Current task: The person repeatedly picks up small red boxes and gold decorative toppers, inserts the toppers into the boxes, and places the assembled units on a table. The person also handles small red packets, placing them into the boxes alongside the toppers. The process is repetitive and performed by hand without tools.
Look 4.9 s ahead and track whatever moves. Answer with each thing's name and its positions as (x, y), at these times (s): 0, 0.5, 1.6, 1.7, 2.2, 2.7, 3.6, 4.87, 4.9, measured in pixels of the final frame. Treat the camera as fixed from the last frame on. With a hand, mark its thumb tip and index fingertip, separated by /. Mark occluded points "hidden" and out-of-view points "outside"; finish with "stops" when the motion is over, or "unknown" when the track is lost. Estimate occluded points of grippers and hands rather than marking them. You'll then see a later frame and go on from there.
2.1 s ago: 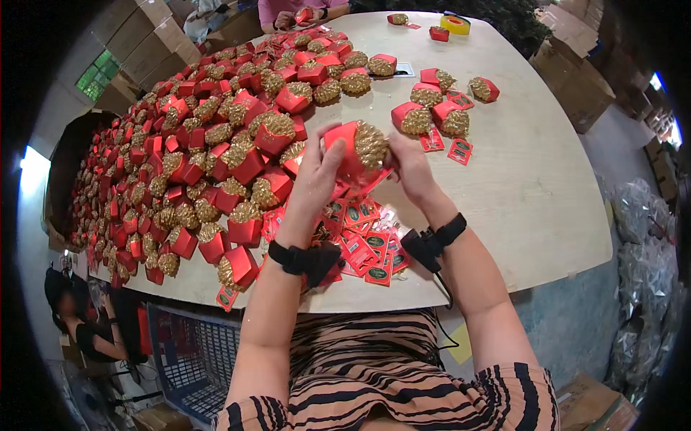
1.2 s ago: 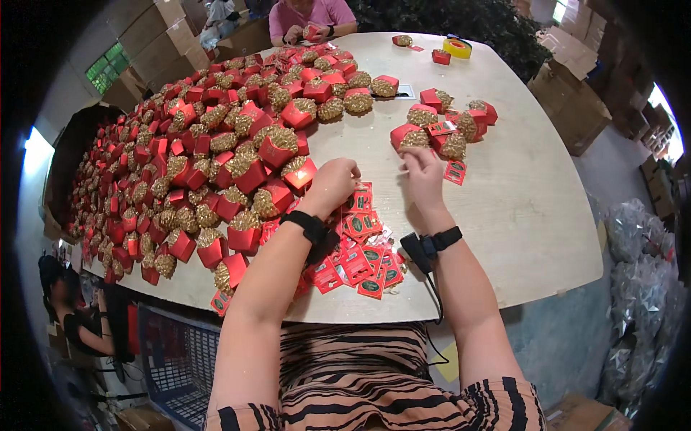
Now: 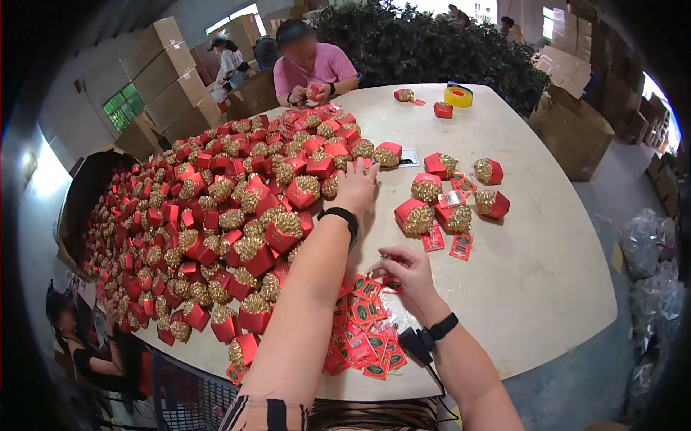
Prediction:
red and gold fries-box ornament: (362, 169) (361, 186) (353, 242) (354, 243) (359, 246) (360, 246) hidden (493, 273) (493, 273)
red tag with gold hanger cap: (392, 284) (391, 282) (380, 269) (382, 269) hidden hidden hidden (478, 254) (478, 254)
red tag with gold hanger cap: hidden hidden hidden hidden hidden hidden (388, 226) (393, 264) (394, 265)
left hand: (371, 186)/(375, 164) (369, 196)/(367, 188) (352, 232)/(353, 225) (353, 234)/(353, 227) (357, 241)/(354, 229) (365, 248)/(350, 230) (374, 227)/(375, 227) (394, 213)/(384, 210) (392, 206)/(381, 201)
right hand: (384, 262)/(380, 252) (388, 257)/(381, 251) (388, 246)/(382, 250) (390, 245)/(383, 249) (394, 243)/(385, 248) (393, 241)/(381, 256) (429, 227)/(413, 228) (402, 244)/(396, 250) (402, 243)/(396, 250)

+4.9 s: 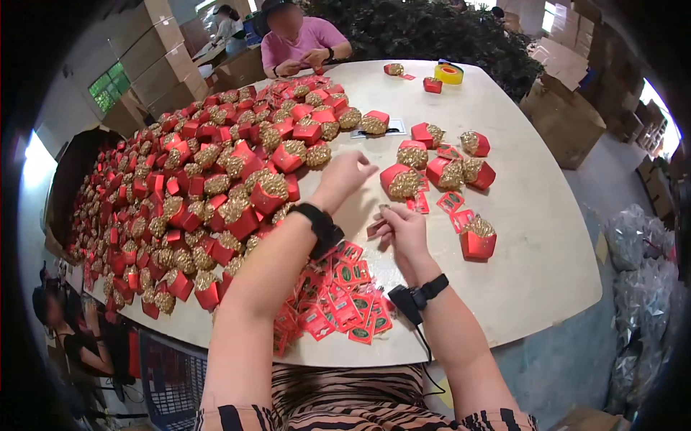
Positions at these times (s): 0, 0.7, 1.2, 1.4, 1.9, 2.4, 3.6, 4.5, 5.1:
red and gold fries-box ornament: (375, 123) (369, 120) (336, 111) (327, 98) (310, 137) (368, 169) (193, 181) (183, 345) (336, 203)
red and gold fries-box ornament: (227, 316) (227, 316) (227, 316) (227, 316) (227, 316) (227, 316) (227, 316) (227, 316) (234, 282)
red tag with gold hanger cap: (377, 228) (355, 252) (359, 249) (364, 248) (371, 244) (398, 213) (415, 209) (418, 214) (421, 219)
left hand: (375, 171)/(364, 166) (376, 139)/(379, 122) (344, 121)/(339, 107) (334, 101)/(314, 87) (311, 140)/(296, 124) (363, 198)/(357, 170) (150, 189)/(170, 167) (177, 360)/(160, 351) (236, 312)/(206, 301)
right hand: (385, 206)/(379, 214) (361, 238)/(359, 241) (362, 233)/(360, 241) (365, 229)/(363, 239) (372, 222)/(364, 218) (398, 191)/(393, 177) (413, 187)/(408, 178) (412, 169)/(402, 163) (424, 196)/(410, 186)

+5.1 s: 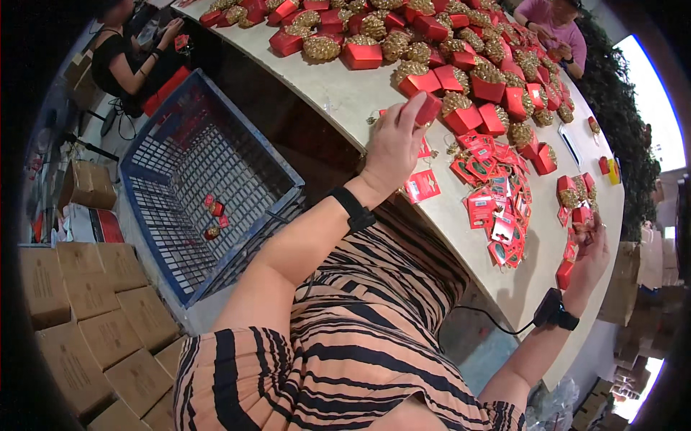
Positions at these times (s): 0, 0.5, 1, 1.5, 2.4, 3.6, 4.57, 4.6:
red and gold fries-box ornament: (425, 109) (250, 64) (189, 116) (276, 127) (499, 222) (540, 178) (551, 198) (551, 196)
red tag with gold hanger cap: (583, 233) (553, 289) (414, 212) (438, 218) hidden (509, 228) hidden hidden
left hand: (425, 132)/(421, 96) (232, 62)/(227, 42) (176, 135)/(181, 118) (248, 132)/(258, 122) (508, 239)/(505, 196) (543, 170)/(533, 156) (558, 201)/(540, 181) (557, 193)/(539, 176)
right hand: (600, 227)/(595, 213) (584, 283)/(567, 279) (441, 179)/(424, 197) (445, 175)/(427, 190) (499, 226)/(499, 211) (540, 217)/(529, 208) (549, 226)/(549, 209) (549, 225)/(548, 209)

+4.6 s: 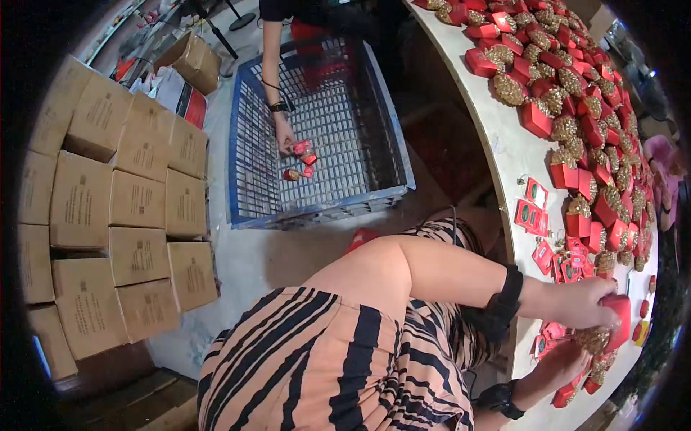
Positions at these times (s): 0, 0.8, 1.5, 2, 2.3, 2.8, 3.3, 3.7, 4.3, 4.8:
red and gold fries-box ornament: (607, 326) (603, 329) (605, 291) (601, 262) (600, 258) (587, 261) (591, 263) (593, 264) (598, 265) (609, 255)
red tag with gold hanger cap: hidden hidden hidden (583, 295) (583, 293) (581, 293) (581, 296) (581, 306) (583, 319) (582, 317)
left hand: (615, 327)/(608, 307) (609, 330)/(606, 313) (610, 275)/(611, 277) (607, 237)/(606, 272) (606, 235)/(606, 262) (590, 266)/(603, 244) (591, 293)/(597, 286) (591, 299)/(596, 294) (608, 271)/(619, 253) (604, 273)/(622, 237)
right hand: (586, 348)/(591, 335) (583, 351)/(592, 340) (588, 320)/(586, 315) (594, 299)/(596, 293) (599, 294)/(601, 289) (594, 296)/(596, 293) (591, 297)/(593, 295) (592, 300)/(594, 297) (604, 312)/(605, 299) (602, 306)/(596, 293)

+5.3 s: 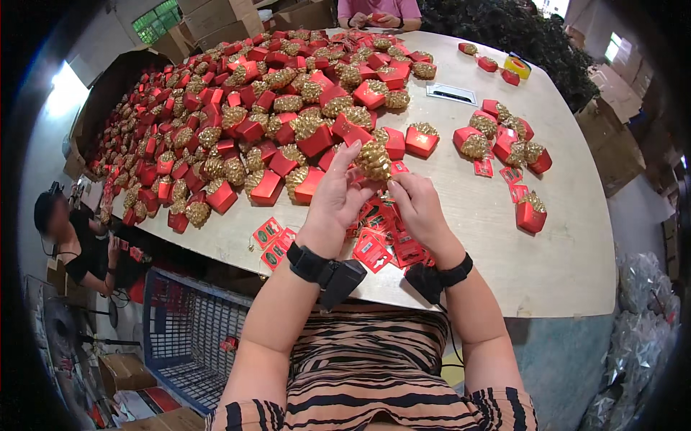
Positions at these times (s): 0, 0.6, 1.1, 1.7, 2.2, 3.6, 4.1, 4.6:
red and gold fries-box ornament: (367, 154) (364, 162) (362, 171) (368, 178) (374, 167) (452, 146) stops
red tag with gold hanger cap: (393, 213) (396, 206) (400, 209) (402, 209) (410, 203) hidden (474, 136) (474, 136)
red tag with gold hanger cap: (268, 233) (268, 233) (268, 233) (268, 233) (268, 233) (268, 233) (268, 220) (354, 193)
left hand: (353, 144)/(363, 146) (361, 145)/(364, 145) (362, 149)/(361, 153) (363, 155)/(359, 160) (380, 150)/(368, 152) (276, 240)/(265, 221) (257, 214)/(253, 211) (359, 164)/(359, 156)
right hand: (392, 186)/(392, 185) (402, 175)/(398, 182) (406, 173)/(396, 180) (406, 172)/(399, 182) (414, 167)/(406, 182) (432, 167)/(430, 170) (445, 147)/(442, 141) (368, 171)/(356, 156)

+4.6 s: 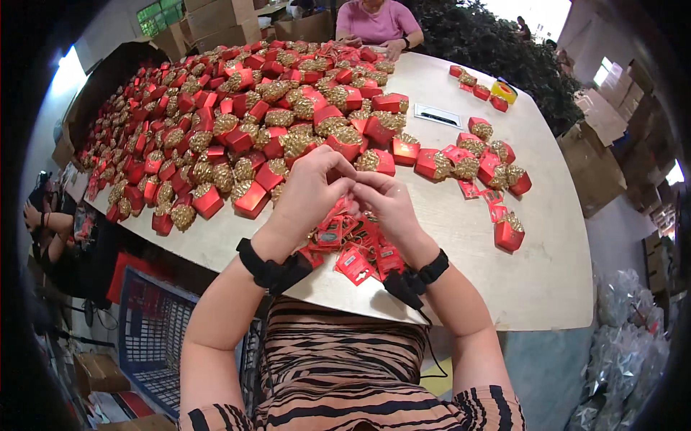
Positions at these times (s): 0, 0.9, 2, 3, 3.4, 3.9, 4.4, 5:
red and gold fries-box ornament: (375, 163) hidden (351, 166) (358, 171) (362, 156) (357, 155) (344, 172) (347, 169)
red tag with gold hanger cap: (341, 207) (529, 147) (400, 171) (397, 181) (393, 192) (385, 195) (385, 200) (382, 205)
left hand: (348, 180)/(348, 172) (415, 155)/(420, 145) (341, 152)/(352, 147) (348, 149)/(357, 141) (355, 149)/(360, 141) (361, 156)/(352, 141) (347, 164)/(341, 152) (355, 166)/(346, 148)
right hand: (355, 187)/(345, 172) (559, 158)/(554, 144) (400, 157)/(404, 167) (402, 151)/(402, 166) (399, 150)/(397, 162) (400, 153)/(397, 161) (385, 163)/(386, 184) (386, 159)/(380, 177)

